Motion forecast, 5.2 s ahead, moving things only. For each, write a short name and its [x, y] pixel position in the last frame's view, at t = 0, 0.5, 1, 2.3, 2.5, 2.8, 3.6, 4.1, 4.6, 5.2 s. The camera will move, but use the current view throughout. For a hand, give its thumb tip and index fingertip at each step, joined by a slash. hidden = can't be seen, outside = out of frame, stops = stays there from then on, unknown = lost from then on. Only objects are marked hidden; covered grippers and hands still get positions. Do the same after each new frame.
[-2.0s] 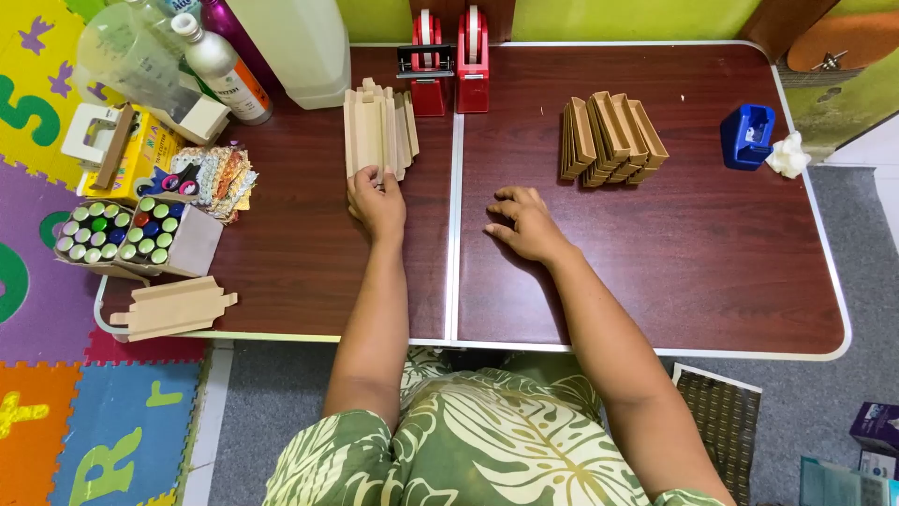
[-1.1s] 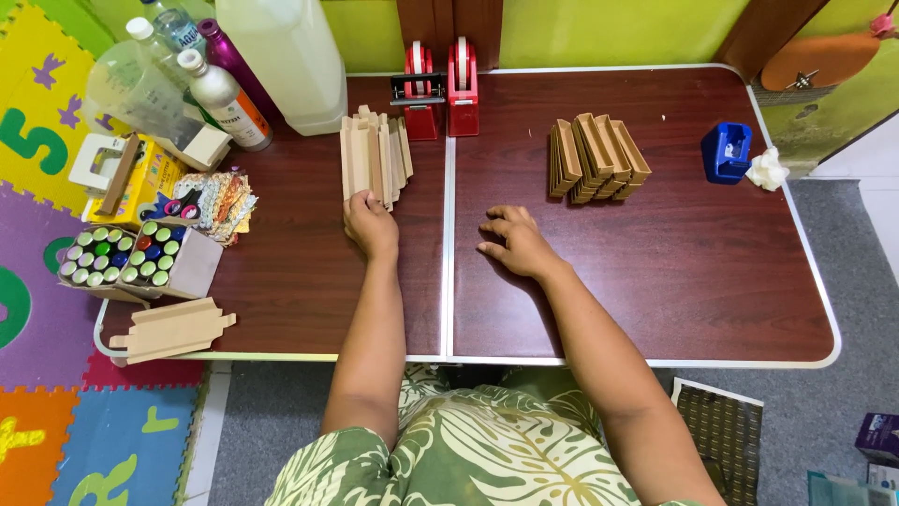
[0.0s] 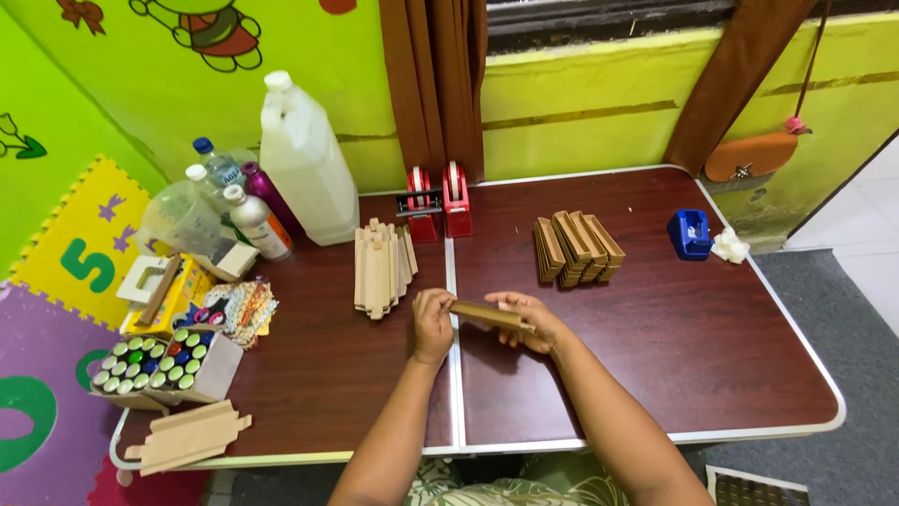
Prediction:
left hand: [448, 296]/[455, 302] [460, 298]/[448, 288] [465, 299]/[457, 289] [483, 312]/[481, 314] [476, 308]/[477, 312] [466, 300]/[465, 306] [471, 309]/[467, 315] [473, 312]/[474, 318] [464, 306]/[466, 311] [464, 306]/[467, 312]
right hand: [502, 304]/[488, 296] [493, 308]/[497, 286] [485, 319]/[488, 310] [484, 314]/[487, 301] [477, 323]/[481, 313] [478, 331]/[483, 322] [483, 330]/[485, 316] [483, 326]/[486, 313] [480, 332]/[480, 322] [480, 323]/[478, 307]

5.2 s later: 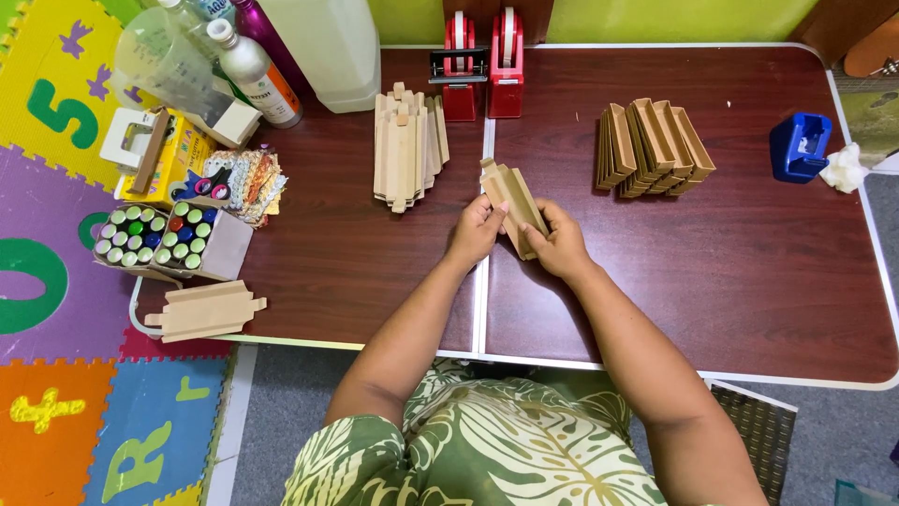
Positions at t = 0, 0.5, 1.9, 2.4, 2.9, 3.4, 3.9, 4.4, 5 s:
brown cardboard tray blank: [515, 209] [505, 207] [506, 214] [503, 215] [500, 214] [499, 209] [500, 210] [496, 201] [496, 203]
left hand: [505, 203]/[507, 209] [503, 205]/[505, 207] [505, 202]/[506, 211] [497, 197]/[500, 210] [495, 199]/[499, 207] [493, 200]/[500, 204] [488, 197]/[504, 197] [487, 190]/[503, 183] [490, 191]/[502, 191]
right hand: [521, 224]/[521, 206] [517, 226]/[515, 204] [517, 229]/[515, 220] [513, 231]/[511, 217] [508, 230]/[506, 207] [502, 246]/[503, 211] [505, 243]/[505, 216] [514, 230]/[509, 210] [516, 233]/[508, 210]

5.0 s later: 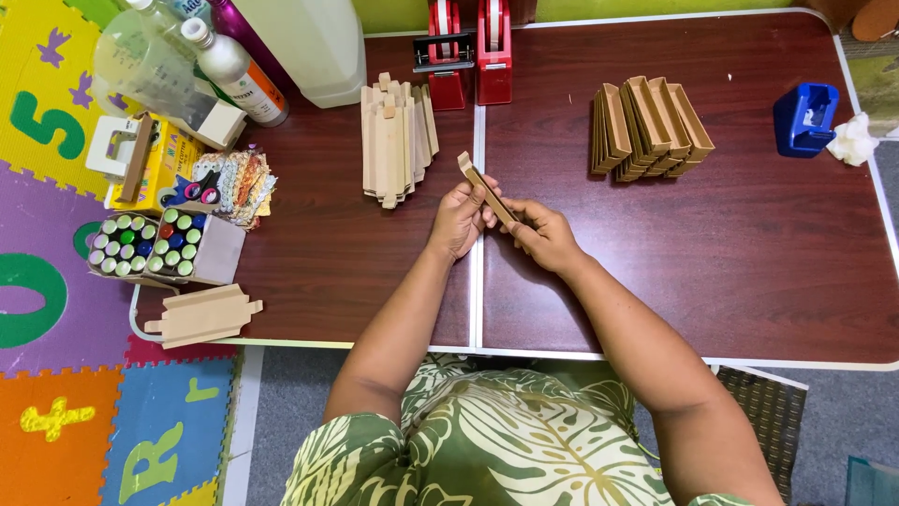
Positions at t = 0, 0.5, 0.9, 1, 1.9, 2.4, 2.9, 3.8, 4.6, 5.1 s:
brown cardboard tray blank: [489, 194] [483, 188] [472, 182] [472, 182] [474, 187] [462, 179] [473, 187] [477, 188] [464, 180] [474, 187]
left hand: [481, 182]/[494, 181] [466, 174]/[477, 170] [449, 170]/[463, 164] [447, 170]/[462, 164] [452, 173]/[468, 168] [436, 166]/[453, 161] [450, 170]/[465, 165] [455, 172]/[469, 169] [441, 170]/[456, 166] [459, 173]/[473, 171]
right hand: [510, 223]/[502, 200] [510, 220]/[509, 200] [508, 220]/[519, 202] [508, 221]/[521, 200] [516, 218]/[509, 206] [514, 219]/[509, 214] [516, 220]/[523, 216] [519, 211]/[516, 206] [507, 230]/[518, 199] [513, 216]/[523, 197]

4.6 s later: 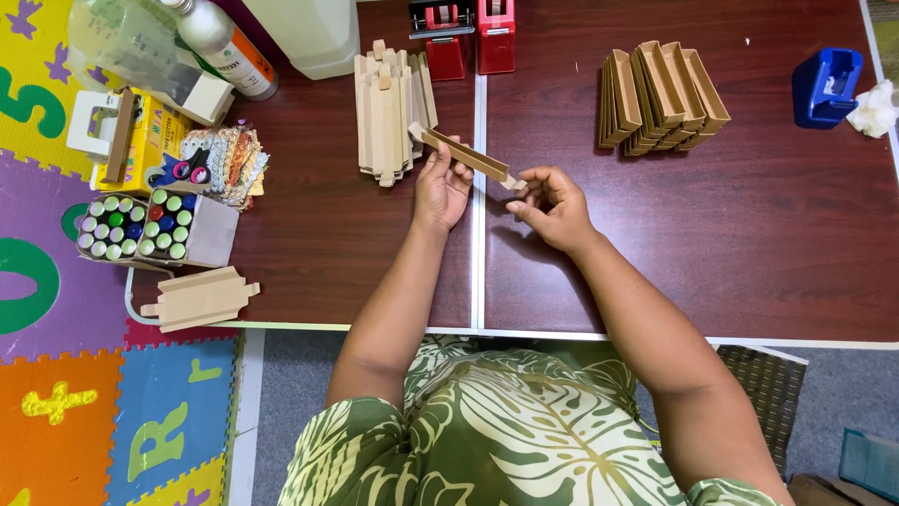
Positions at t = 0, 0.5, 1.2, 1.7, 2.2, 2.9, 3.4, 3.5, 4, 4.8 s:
brown cardboard tray blank: [465, 155] [475, 162] [476, 164] [480, 169] [494, 184] [502, 200] [495, 207] [495, 206] [491, 207] [491, 216]
left hand: [440, 145]/[456, 140] [459, 147]/[474, 146] [458, 149]/[474, 149] [466, 151]/[483, 151] [490, 163]/[504, 164] [507, 180]/[519, 177] [504, 178]/[517, 176] [504, 178]/[517, 176] [502, 177]/[514, 176] [508, 183]/[518, 179]
right hand: [510, 207]/[522, 175] [516, 193]/[527, 172] [504, 201]/[509, 192] [496, 219]/[507, 213] [503, 211]/[514, 163] [519, 190]/[530, 151] [513, 188]/[521, 159] [513, 187]/[522, 161] [509, 187]/[520, 168] [527, 180]/[528, 172]

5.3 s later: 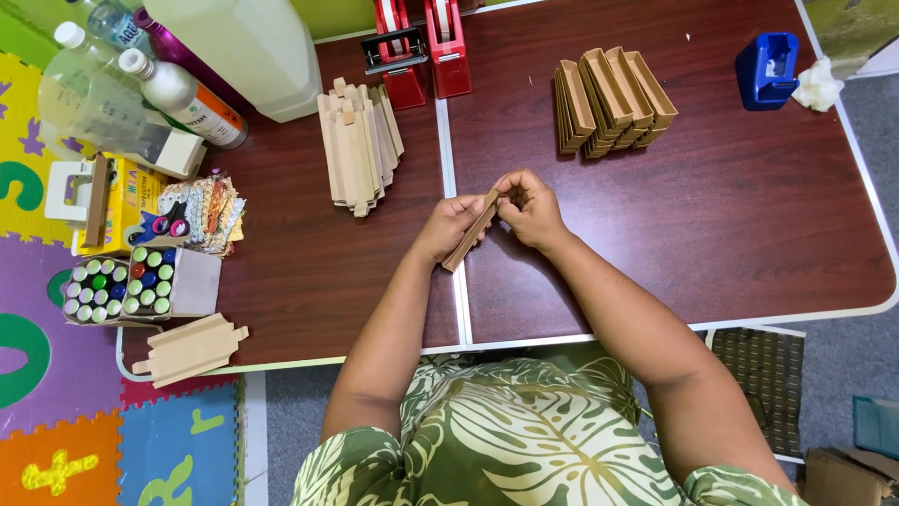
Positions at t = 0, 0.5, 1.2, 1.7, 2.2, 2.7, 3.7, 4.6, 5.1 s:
brown cardboard tray blank: [472, 232] [473, 233] [476, 207] [464, 188] [450, 176] [453, 179] [458, 181] [463, 181] [454, 175]
left hand: [483, 200]/[493, 197] [489, 204]/[496, 197] [480, 208]/[487, 184] [482, 194]/[487, 182] [460, 181]/[472, 181] [465, 188]/[474, 184] [472, 194]/[476, 188] [475, 194]/[474, 197] [455, 189]/[469, 175]
right hand: [499, 200]/[501, 188] [501, 193]/[501, 187] [514, 187]/[510, 177] [503, 194]/[499, 189] [475, 223]/[477, 211] [477, 223]/[482, 220] [476, 231]/[482, 223] [472, 235]/[480, 223] [476, 226]/[485, 187]

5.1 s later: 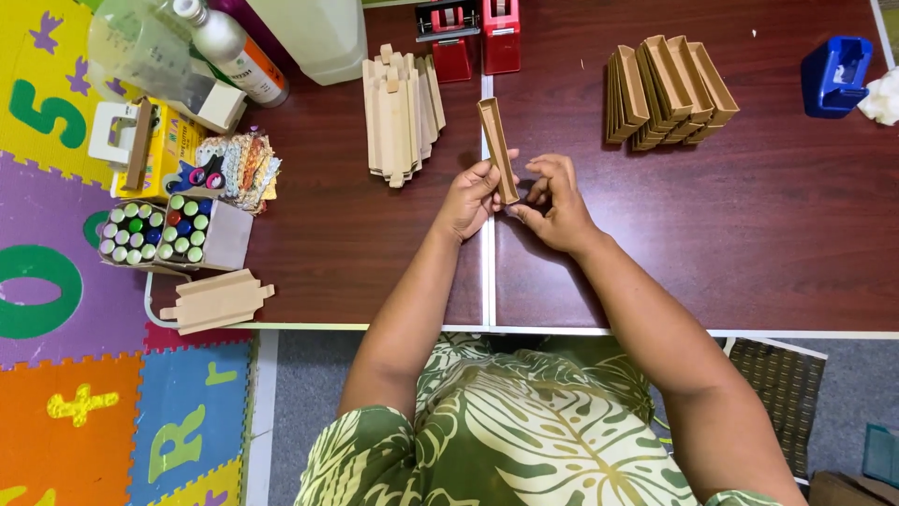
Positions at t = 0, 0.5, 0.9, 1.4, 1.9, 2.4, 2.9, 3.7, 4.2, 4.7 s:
brown cardboard tray blank: [499, 152] [504, 154] [506, 154] [535, 186] [529, 186] [541, 168] [533, 174] [531, 165] [516, 162] [501, 163]
left hand: [499, 166]/[513, 154] [504, 171]/[518, 161] [495, 169]/[509, 161] [518, 185]/[527, 180] [505, 178]/[516, 179] [485, 160]/[498, 154] [487, 174]/[499, 159] [506, 176]/[502, 158] [491, 163]/[488, 150] [452, 149]/[466, 134]
right hand: [515, 206]/[530, 167] [511, 207]/[511, 203] [510, 210]/[519, 173] [571, 168]/[567, 150] [564, 172]/[562, 156] [582, 161]/[578, 151] [573, 167]/[567, 154] [580, 158]/[569, 147] [557, 170]/[555, 144] [532, 188]/[538, 160]

